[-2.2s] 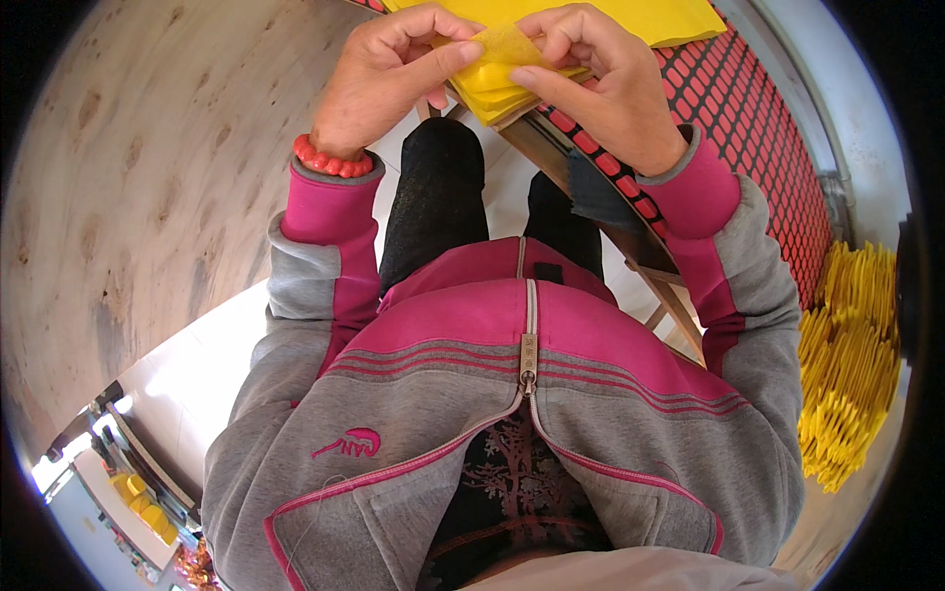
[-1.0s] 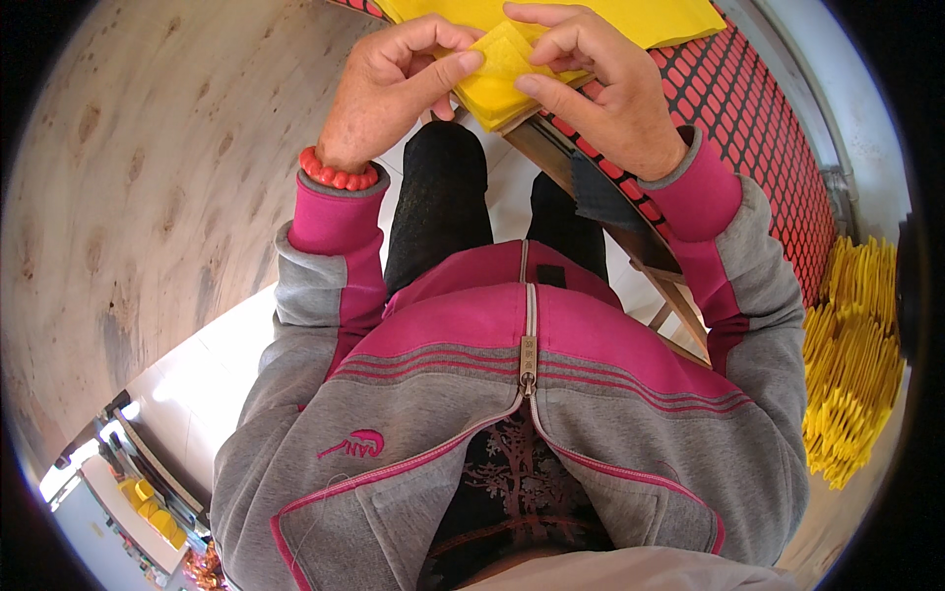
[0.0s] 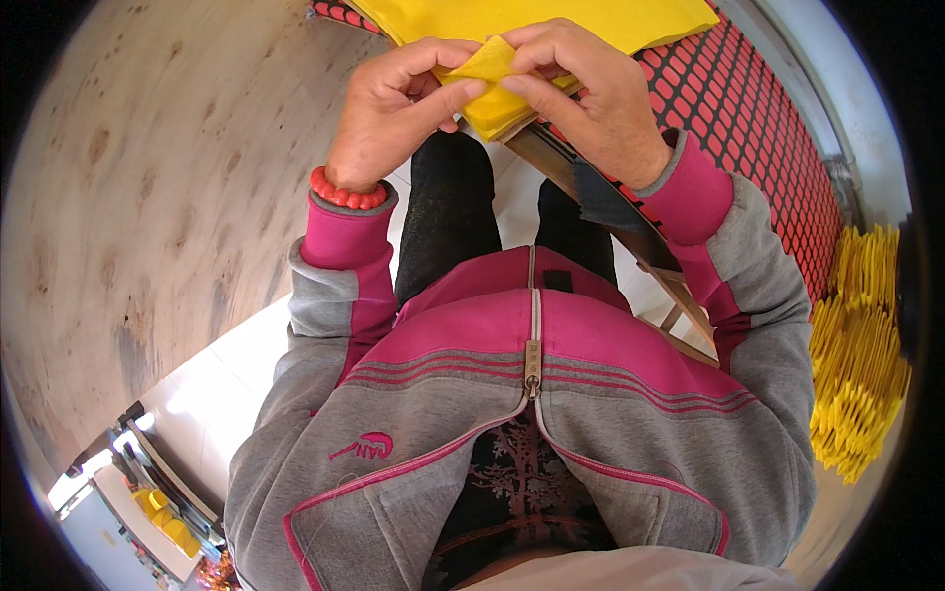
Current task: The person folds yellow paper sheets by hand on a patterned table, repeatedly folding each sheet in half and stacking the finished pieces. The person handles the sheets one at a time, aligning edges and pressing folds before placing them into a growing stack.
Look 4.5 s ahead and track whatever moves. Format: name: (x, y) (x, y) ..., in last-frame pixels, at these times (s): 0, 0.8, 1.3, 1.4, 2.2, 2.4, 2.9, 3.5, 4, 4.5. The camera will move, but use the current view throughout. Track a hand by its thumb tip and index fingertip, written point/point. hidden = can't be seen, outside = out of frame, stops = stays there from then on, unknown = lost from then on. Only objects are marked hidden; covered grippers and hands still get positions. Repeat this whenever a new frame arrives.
stack of yellow paper sheets: (490, 53) (527, 31) (525, 22) (526, 24) (506, 32) (494, 34) (493, 44) (483, 43) (484, 38) (490, 44)
left hand: (475, 85)/(481, 58) (463, 49)/(439, 50) (446, 54)/(441, 60) (442, 54)/(462, 63) (442, 76)/(472, 73) (440, 76)/(472, 77) (441, 67)/(477, 65) (448, 90)/(468, 70) (446, 56)/(446, 48) (447, 76)/(461, 56)
right hand: (514, 81)/(519, 67) (612, 234)/(611, 218) (611, 218)/(616, 206) (611, 215)/(619, 208) (541, 57)/(547, 22) (523, 53)/(522, 30) (524, 101)/(526, 78) (516, 91)/(527, 72) (519, 95)/(534, 75) (518, 87)/(534, 70)

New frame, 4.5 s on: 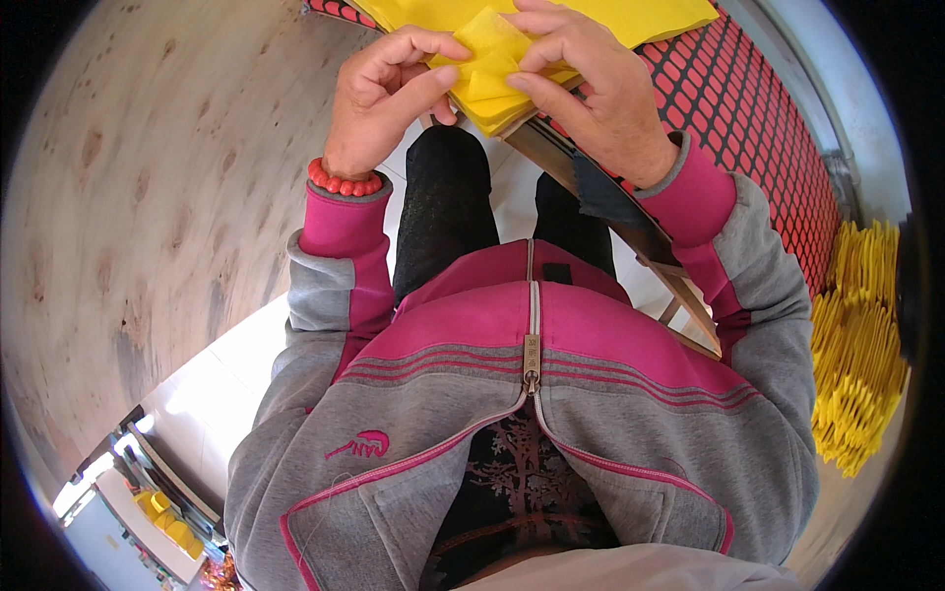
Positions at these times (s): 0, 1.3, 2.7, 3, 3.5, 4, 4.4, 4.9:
stack of yellow paper sheets: (490, 38) (487, 41) (519, 35) (518, 36) (516, 32) (502, 33) stops
right hand: (519, 83)/(536, 65) (519, 92)/(536, 73) (606, 216)/(613, 209) (602, 212)/(612, 210) (602, 225)/(621, 215) (540, 89)/(544, 70) (532, 82)/(544, 68) (534, 86)/(556, 59)

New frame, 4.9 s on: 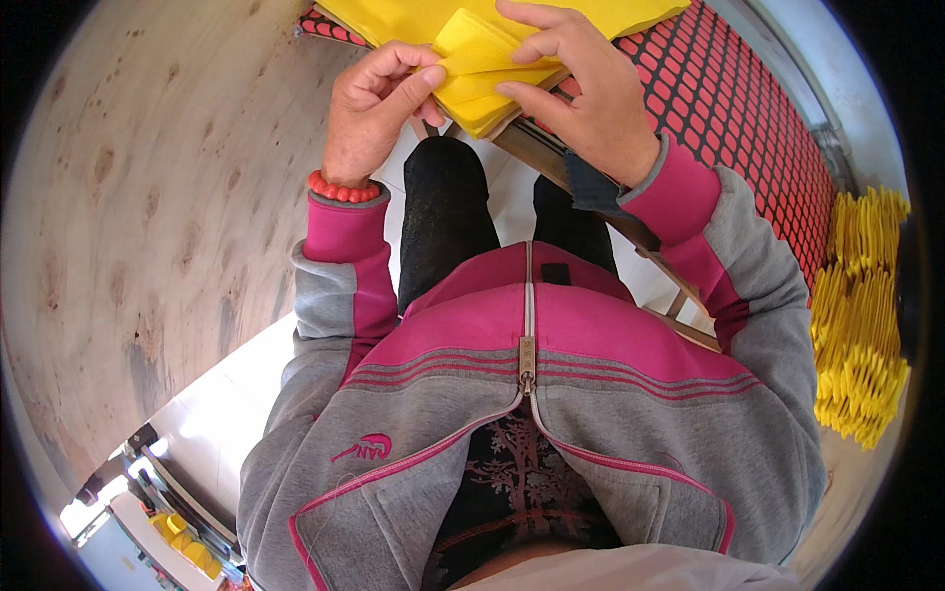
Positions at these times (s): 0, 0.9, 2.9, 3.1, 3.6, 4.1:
right hand: (514, 86)/(531, 59) (509, 84)/(521, 67) (601, 204)/(602, 196) (597, 207)/(598, 200) (600, 209)/(604, 194) (531, 96)/(542, 75)

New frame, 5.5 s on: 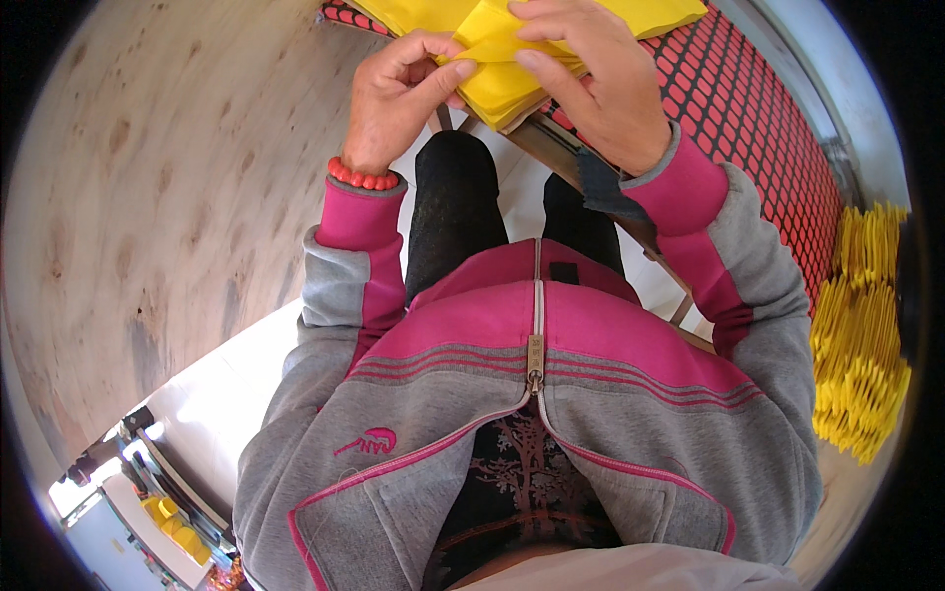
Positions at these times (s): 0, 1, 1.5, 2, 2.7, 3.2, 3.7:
left hand: (463, 70)/(464, 53) (446, 73)/(459, 55) (453, 63)/(459, 51) (456, 75)/(461, 56) (437, 56)/(427, 55) (442, 77)/(460, 58) (450, 73)/(462, 57)
right hand: (526, 60)/(535, 42) (517, 91)/(525, 73) (519, 90)/(531, 69) stops

